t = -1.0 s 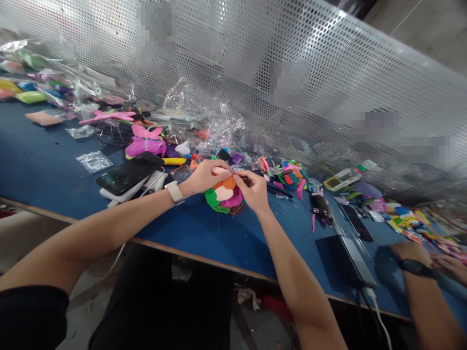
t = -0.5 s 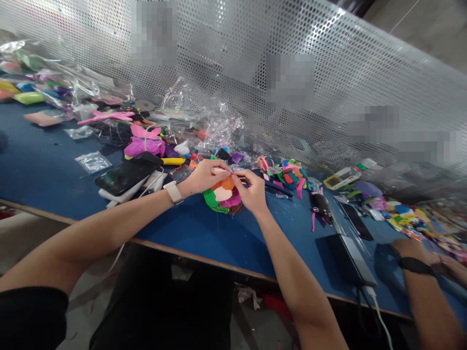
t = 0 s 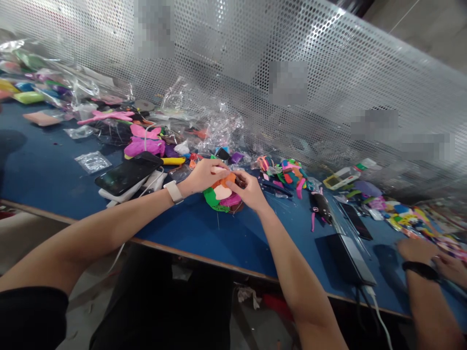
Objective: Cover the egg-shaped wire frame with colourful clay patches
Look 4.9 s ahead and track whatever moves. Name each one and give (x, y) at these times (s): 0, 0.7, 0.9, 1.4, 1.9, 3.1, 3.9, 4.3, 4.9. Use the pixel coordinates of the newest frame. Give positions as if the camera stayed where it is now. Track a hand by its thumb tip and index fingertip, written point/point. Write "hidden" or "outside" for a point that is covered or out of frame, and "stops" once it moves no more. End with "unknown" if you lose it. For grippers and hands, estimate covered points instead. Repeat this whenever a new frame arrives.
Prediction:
egg-shaped wire frame with colourful clay patches: (223, 193) (225, 189) (227, 186) (228, 186) (228, 185) (229, 184) (233, 182) (226, 199) (227, 202)
left hand: (229, 172)/(228, 174) (230, 176)/(228, 166) (229, 178)/(224, 166) (228, 178)/(224, 165) (227, 177)/(224, 166) (230, 182)/(227, 166) (232, 183)/(230, 165) unknown
right hand: (223, 182)/(227, 175) (222, 183)/(229, 175) (225, 181)/(232, 174) (225, 182)/(231, 174) (225, 181)/(231, 175) (227, 177)/(233, 174) (232, 172)/(237, 172) (222, 187)/(224, 188) (233, 174)/(233, 185)

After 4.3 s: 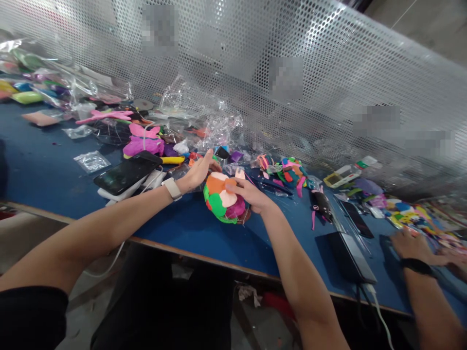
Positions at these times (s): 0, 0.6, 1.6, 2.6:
egg-shaped wire frame with colourful clay patches: (225, 198) (226, 201) (221, 179) (226, 160)
right hand: (221, 186)/(223, 187) (232, 173)/(233, 184) (226, 191)/(230, 171) (247, 166)/(243, 170)

